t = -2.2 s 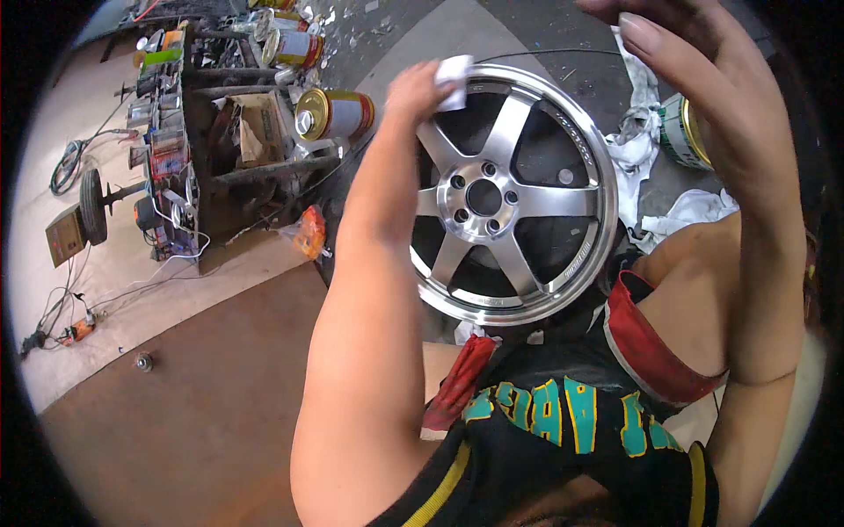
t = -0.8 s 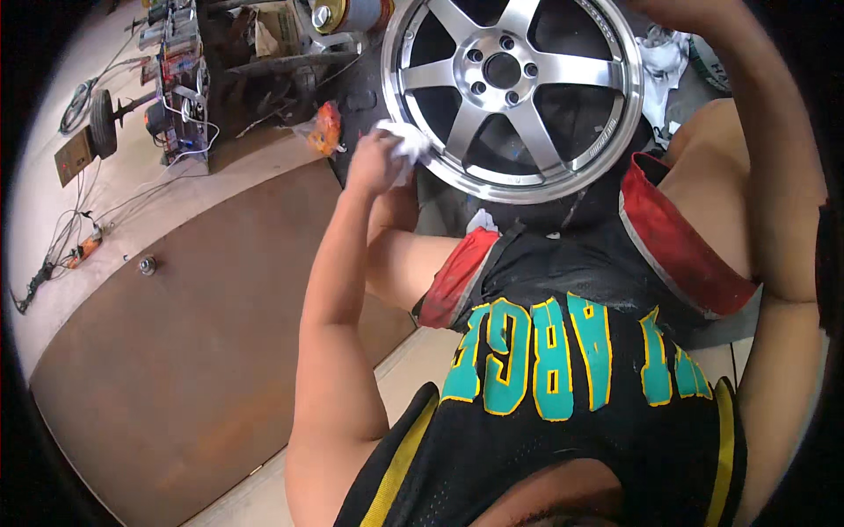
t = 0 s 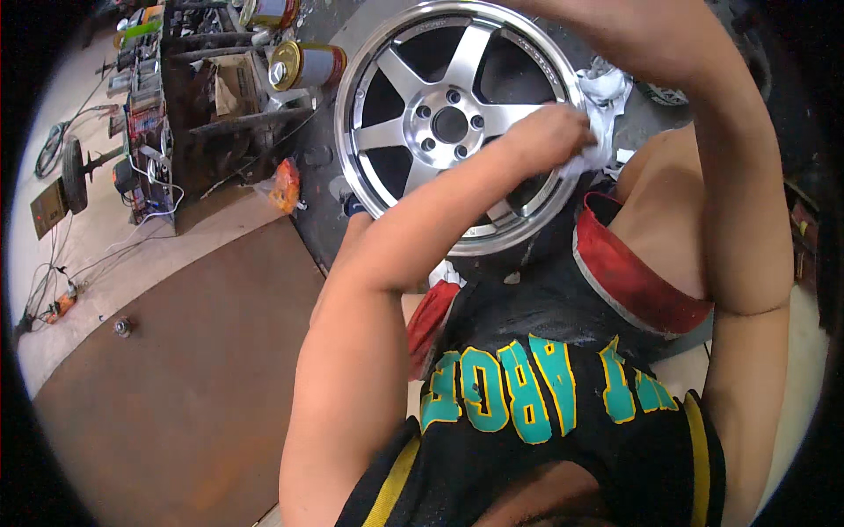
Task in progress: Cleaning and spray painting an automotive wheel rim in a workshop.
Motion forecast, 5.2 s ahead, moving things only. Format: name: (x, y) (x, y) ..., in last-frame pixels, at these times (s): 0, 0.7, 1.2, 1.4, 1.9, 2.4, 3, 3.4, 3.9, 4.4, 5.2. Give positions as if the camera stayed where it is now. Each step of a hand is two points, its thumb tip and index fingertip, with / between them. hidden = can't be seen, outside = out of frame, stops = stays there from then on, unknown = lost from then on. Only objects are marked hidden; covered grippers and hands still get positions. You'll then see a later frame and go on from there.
white wiping cloth: (587, 148) (340, 159) (392, 232) (442, 243) (543, 124) (454, 103) (454, 78) (512, 123) (515, 106) (530, 92) (533, 32)
left hand: (578, 145)/(587, 143) (338, 141)/(323, 152) (379, 221)/(385, 208) (430, 223)/(460, 208) (512, 299)/(512, 254) (483, 292)/(489, 263) (477, 301)/(483, 277) (506, 284)/(507, 270) (489, 267)/(508, 246) (503, 294)/(502, 270) (484, 253)/(495, 241)
right hand: (465, 9)/outside outside (441, 181)/(419, 130) (449, 283)/(439, 245) (527, 120)/(529, 104) (440, 90)/(454, 83) (447, 69)/(443, 71) (509, 139)/(515, 113) (524, 111)/(513, 90) (518, 94)/(518, 79) (554, 47)/outside

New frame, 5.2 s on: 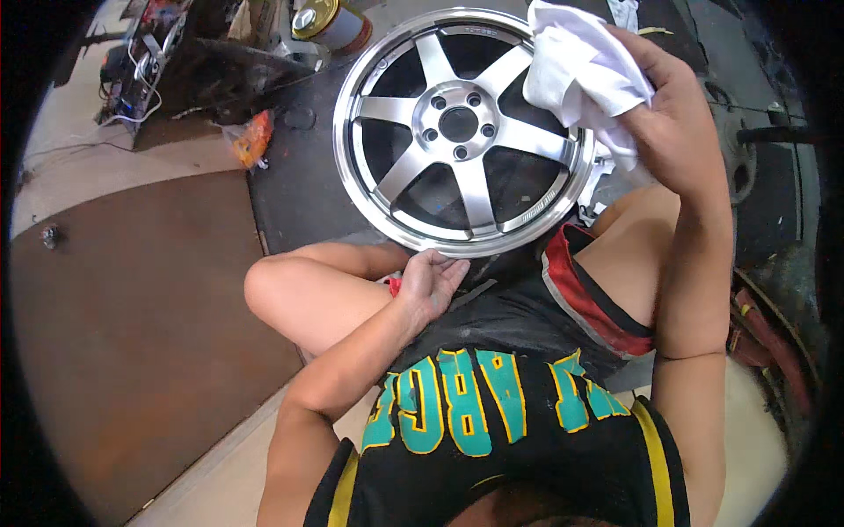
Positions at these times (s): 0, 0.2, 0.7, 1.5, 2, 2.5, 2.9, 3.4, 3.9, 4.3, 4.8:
silver six-spoke wheel rim: (458, 125) (456, 101) (442, 61) (463, 137) stops
white wiping cloth: (584, 72) (628, 95) (654, 61) (559, 106) (501, 100) (529, 94) (525, 91) (525, 90) (526, 89) (527, 86) (513, 91)
left hand: (442, 254)/(454, 246) (426, 233)/(444, 217) (394, 131)/(398, 106) (489, 295)/(502, 280) (485, 314)/(494, 287) (474, 298)/(481, 281) (470, 299)/(478, 291) (471, 297)/(478, 290) (471, 300)/(479, 293) (472, 283)/(477, 276) (464, 291)/(470, 285)
right hand: (597, 90)/(591, 41) (633, 89)/(620, 56) (657, 63)/(653, 47) (576, 108)/(563, 89) (518, 134)/(511, 99) (480, 97)/(493, 89) (477, 98)/(488, 90) (475, 99)/(486, 90) (478, 96)/(488, 90) (479, 97)/(488, 90) (504, 118)/(493, 106)

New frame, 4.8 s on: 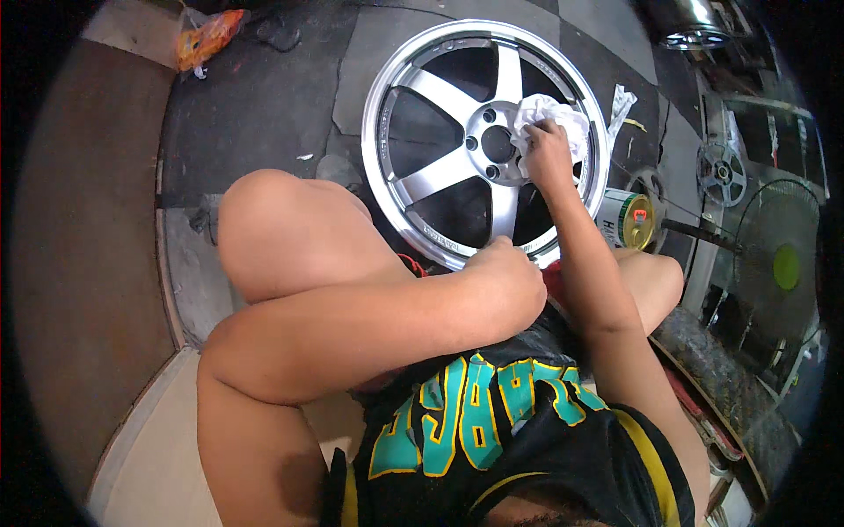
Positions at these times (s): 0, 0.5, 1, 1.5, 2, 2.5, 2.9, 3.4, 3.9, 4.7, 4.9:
white wiping cloth: (554, 128) (555, 123) (526, 151) (503, 132) (541, 114) (558, 209) (671, 221) (633, 265) hidden hidden hidden
left hand: (516, 304)/(511, 297) (515, 302)/(506, 294) (505, 298)/(500, 290) (502, 293)/(497, 286) (502, 297)/(504, 271) (500, 295)/(503, 268) (483, 299)/(489, 272) (476, 276)/(490, 251) (516, 193)/(536, 145) (473, 98)/(471, 67) (481, 101)/(483, 68)
right hand: (532, 145)/(525, 128) (522, 140)/(507, 122) (537, 139)/(525, 126) (516, 126)/(519, 111) (519, 146)/(517, 141) (573, 200)/(557, 193) (689, 216)/(687, 208) (646, 268)/(644, 266) (644, 281)/(647, 279) (540, 157)/(544, 149) (521, 170)/(521, 160)

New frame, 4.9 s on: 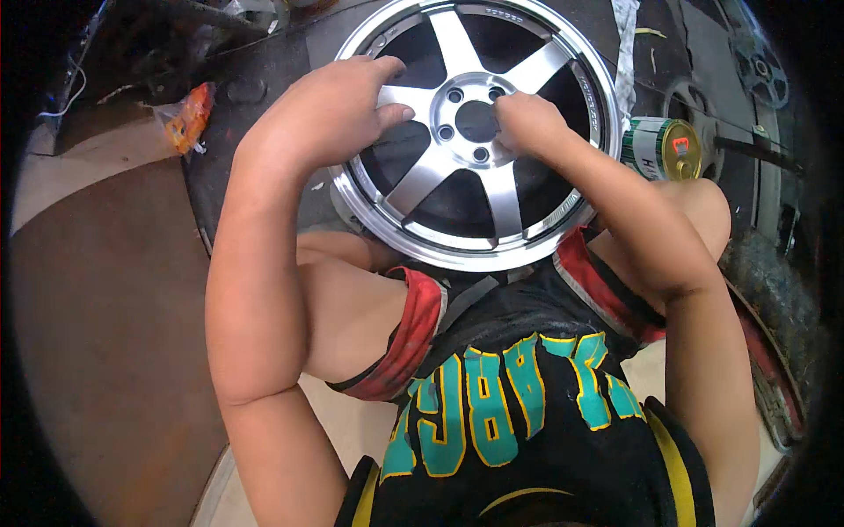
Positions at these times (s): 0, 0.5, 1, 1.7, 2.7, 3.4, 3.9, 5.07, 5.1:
left hand: (400, 108)/(393, 67) (401, 120)/(393, 76) (406, 122)/(395, 80) (408, 123)/(399, 81) (316, 111)/(288, 89) (335, 65)/(314, 27) (382, 60)/(359, 9) (387, 66)/(368, 27) (387, 66)/(368, 27)
right hand: (511, 136)/(510, 124) (507, 133)/(510, 121) (510, 138)/(510, 120) (506, 136)/(507, 121) (626, 81)/(635, 83) (545, 139)/(529, 124) (499, 165)/(478, 159) (485, 152)/(489, 146) (483, 151)/(488, 146)

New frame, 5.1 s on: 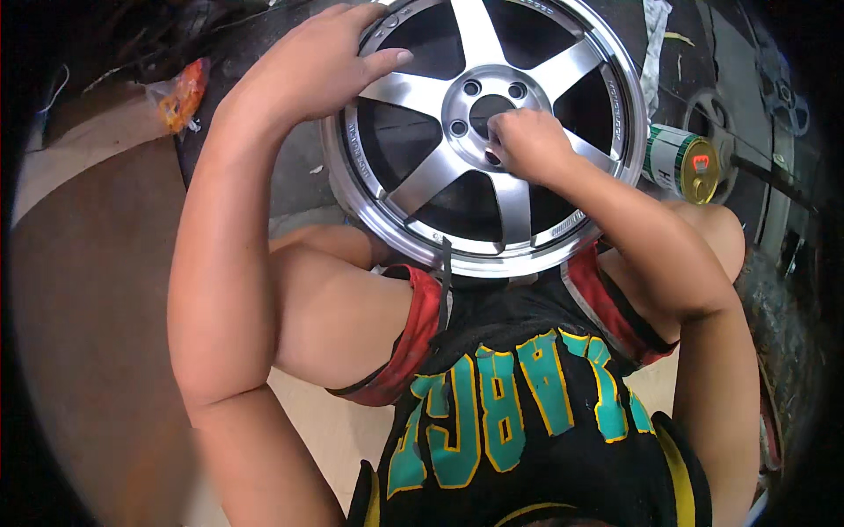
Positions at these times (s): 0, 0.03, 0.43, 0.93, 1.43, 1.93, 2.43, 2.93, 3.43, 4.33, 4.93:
silver six-spoke wheel rim: (491, 119) (491, 119) (491, 119) (491, 119) (491, 119) (491, 119) (491, 119) (495, 119) (511, 121) (615, 95) hidden
left hand: (400, 54)/(379, 6) (400, 54)/(379, 6) (396, 60)/(373, 18) (395, 61)/(372, 19) (388, 61)/(366, 20) (310, 110)/(284, 96) (312, 66)/(304, 88) (310, 96)/(315, 121) (291, 132)/(320, 147) (255, 68)/(281, 90) (205, 14)/(256, 28)
right hand: (499, 148)/(504, 141) (497, 147)/(503, 141) (493, 147)/(501, 142) (492, 145)/(500, 139) (499, 145)/(502, 132) (656, 58)/(655, 73) (665, 47)/(664, 64) (638, 101)/(631, 141) (685, 139)/(666, 148) (781, 228)/(778, 220) unknown

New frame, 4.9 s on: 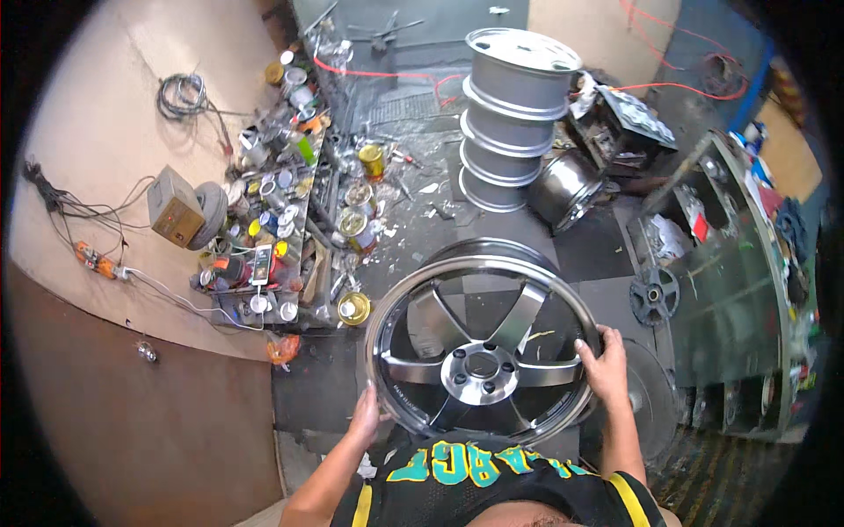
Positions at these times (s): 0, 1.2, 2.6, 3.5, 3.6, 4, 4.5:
silver six-spoke wheel rim: (481, 360) (408, 127) (427, 52) (499, 28) (503, 29) (507, 31) (516, 40)
left hand: (369, 381)/(377, 382) (346, 179)/(352, 190) (387, 63)/(388, 74) (459, 7)/(461, 15) (463, 5)/(464, 12) (469, 6)/(469, 13) (457, 33)/(456, 39)
right hand: (579, 345)/(598, 329) (446, 69)/(456, 67) (449, 15)/(460, 20) (529, 11)/(533, 20) (534, 11)/(537, 21) (537, 13)/(541, 23) (543, 49)/(542, 56)

